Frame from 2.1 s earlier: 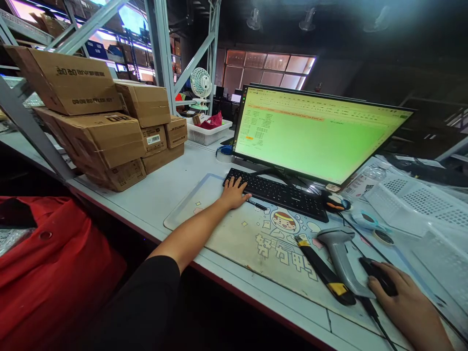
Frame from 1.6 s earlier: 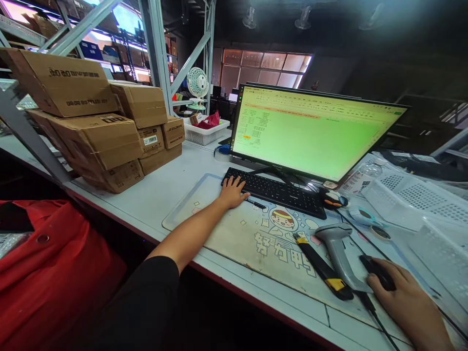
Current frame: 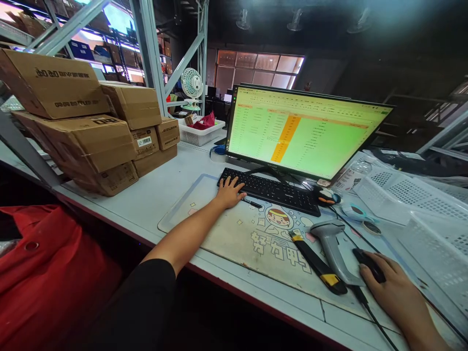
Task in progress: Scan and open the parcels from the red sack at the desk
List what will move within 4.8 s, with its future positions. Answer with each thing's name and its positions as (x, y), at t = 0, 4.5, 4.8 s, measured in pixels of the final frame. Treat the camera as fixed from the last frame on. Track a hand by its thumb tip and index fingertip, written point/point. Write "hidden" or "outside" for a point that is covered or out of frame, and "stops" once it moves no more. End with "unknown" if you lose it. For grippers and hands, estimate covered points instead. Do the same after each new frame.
black plastic parcel bag: hidden (161, 216) (239, 230)
black computer mouse: (369, 264) hidden (380, 278)

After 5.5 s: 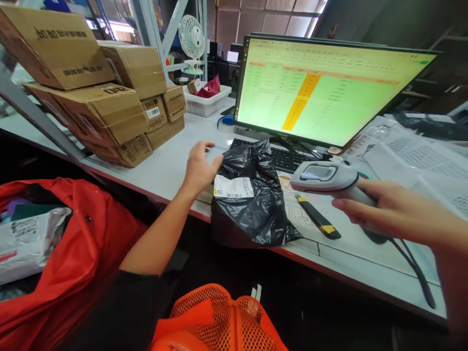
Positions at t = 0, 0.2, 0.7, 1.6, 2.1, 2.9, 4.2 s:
black plastic parcel bag: (250, 197) (250, 195) (249, 200) (244, 204) (242, 201) (240, 195) (242, 205)
grey barcode scanner: hidden hidden (326, 191) (341, 196) (344, 205) stops
black and yellow utility knife: (317, 216) (317, 216) (317, 216) (317, 216) (317, 216) (317, 216) (303, 213)
left hand: (224, 158)/(219, 150) (253, 191)/(249, 182) (265, 212)/(252, 178) (236, 260)/(251, 207) (234, 248)/(246, 204) (223, 232)/(240, 207) (210, 180)/(207, 178)
right hand: (329, 198)/(343, 204) (311, 193)/(322, 195) unknown

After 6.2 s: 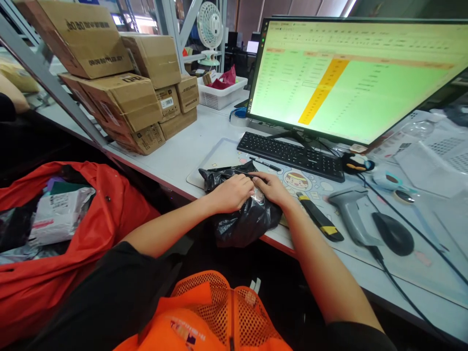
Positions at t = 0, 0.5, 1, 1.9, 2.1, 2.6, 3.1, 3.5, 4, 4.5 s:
black and yellow utility knife: (320, 217) (320, 217) (312, 207) (268, 206) (299, 210) (314, 204) (323, 213) stops
left hand: (253, 192)/(251, 193) (250, 198)/(253, 184) (248, 202)/(249, 175) (243, 186)/(244, 189) (243, 185)/(243, 188) (252, 194)/(256, 188) (253, 189)/(251, 193) (211, 174)/(201, 194) (264, 199)/(261, 192) (254, 202)/(249, 180)
right hand: (253, 178)/(246, 175) (254, 178)/(248, 173) (319, 216)/(319, 206) (276, 213)/(269, 201) (302, 215)/(298, 204) (311, 205)/(315, 197) (250, 180)/(249, 168) (265, 171)/(262, 171) (256, 175)/(255, 172) (258, 174)/(254, 176)

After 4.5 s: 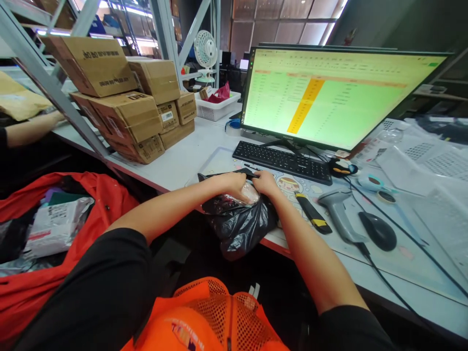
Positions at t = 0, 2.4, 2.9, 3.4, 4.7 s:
clear oval zip pouch: (247, 192) hidden (233, 183) (244, 186) (271, 189)
beige adhesive bra: hidden hidden (231, 185) (246, 189) (266, 190)

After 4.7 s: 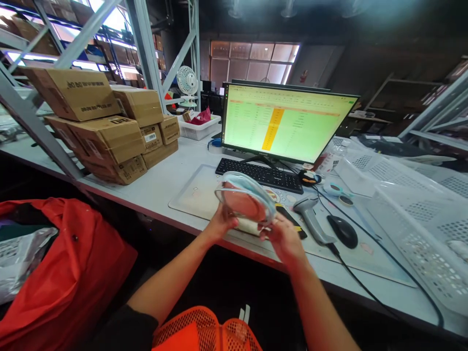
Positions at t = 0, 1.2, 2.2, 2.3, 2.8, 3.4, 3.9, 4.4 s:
clear oval zip pouch: (246, 201) (237, 208) (232, 202) (230, 199) (229, 201) (206, 191) stops
beige adhesive bra: (245, 203) hidden (233, 201) (231, 200) (231, 205) (269, 206) (238, 235) (234, 231)
left hand: (235, 216)/(232, 189) (221, 211)/(232, 202) (225, 192)/(228, 184) (224, 191)/(225, 183) (224, 196)/(229, 187) (241, 222)/(246, 197) (228, 214)/(229, 214) (227, 214)/(224, 213)
right hand: (272, 217)/(268, 221) (246, 211)/(246, 218) (246, 207)/(241, 197) (242, 209)/(234, 196) (237, 199)/(235, 198) (275, 209)/(279, 221) (256, 273)/(252, 267) (241, 275)/(241, 260)

